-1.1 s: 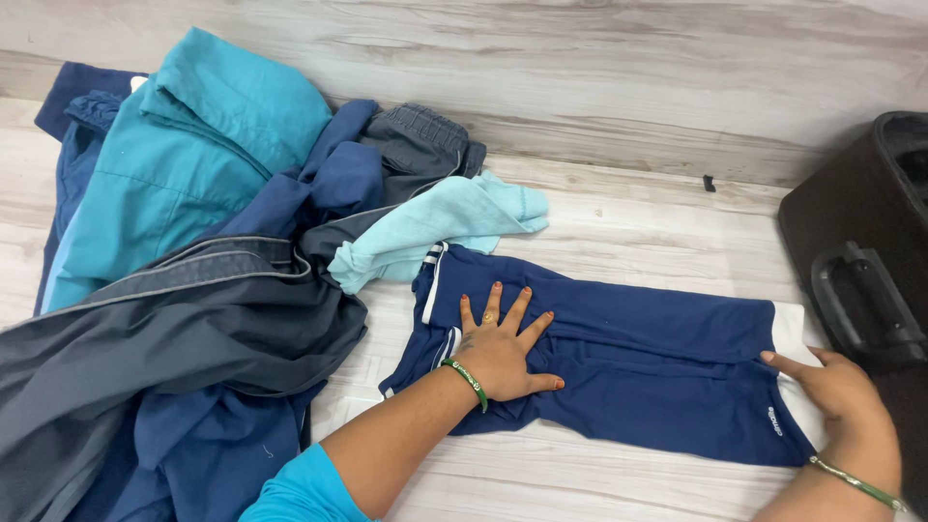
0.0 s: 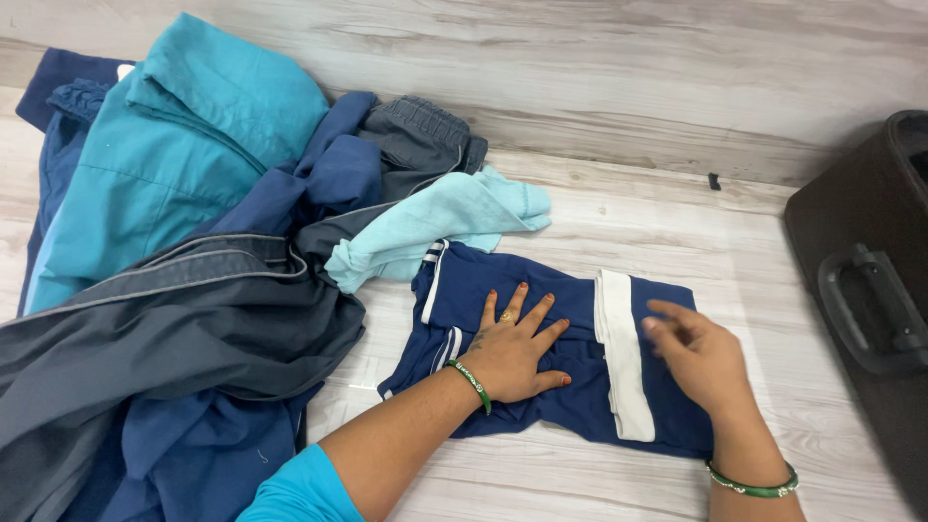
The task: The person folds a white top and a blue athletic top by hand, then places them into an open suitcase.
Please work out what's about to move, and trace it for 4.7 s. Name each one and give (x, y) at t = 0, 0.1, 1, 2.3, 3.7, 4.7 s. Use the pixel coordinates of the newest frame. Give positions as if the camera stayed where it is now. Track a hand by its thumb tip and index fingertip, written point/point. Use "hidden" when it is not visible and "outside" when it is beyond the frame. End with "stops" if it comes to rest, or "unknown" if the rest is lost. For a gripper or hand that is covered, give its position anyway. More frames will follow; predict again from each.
navy blue athletic top with white trim: (577, 355) (576, 355) (577, 350) (573, 353) (614, 357) (620, 360)
right hand: (644, 330)/(648, 306) (664, 315)/(673, 287) (685, 355)/(699, 326) (598, 352)/(616, 313) (685, 354)/(697, 329) (581, 376)/(576, 343)

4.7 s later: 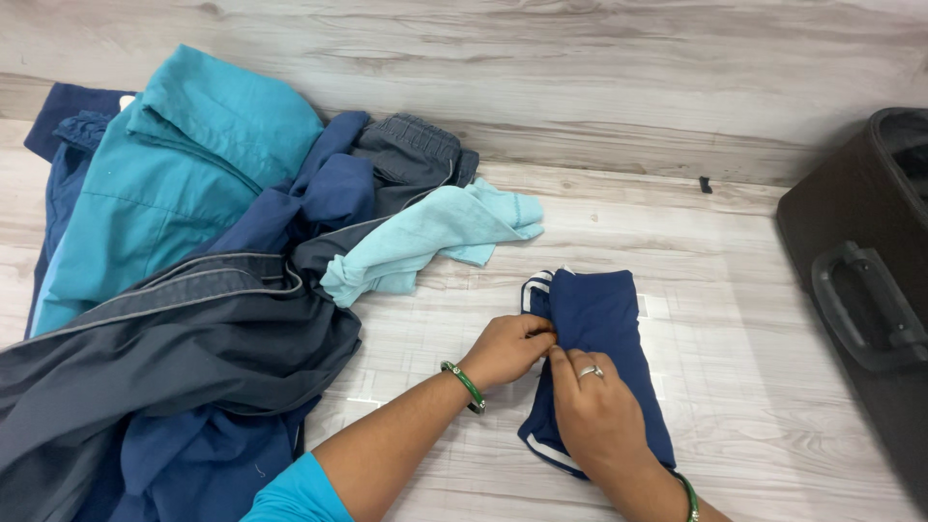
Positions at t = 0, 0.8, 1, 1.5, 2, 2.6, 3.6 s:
navy blue athletic top with white trim: (602, 362) (581, 362) (562, 325) (581, 301) (575, 313) (575, 259) (583, 314)
left hand: (554, 337)/(554, 332) (510, 315)/(513, 299) (493, 300)/(502, 273) (506, 332)/(526, 285) (535, 277)/(487, 256) (511, 262)/(490, 196) (520, 322)/(532, 275)
right hand: (563, 379)/(557, 346) (506, 475)/(546, 374) (517, 430)/(512, 354) (592, 371)/(595, 333) (608, 314)/(659, 287) (647, 288)/(665, 286) (650, 313)/(689, 272)

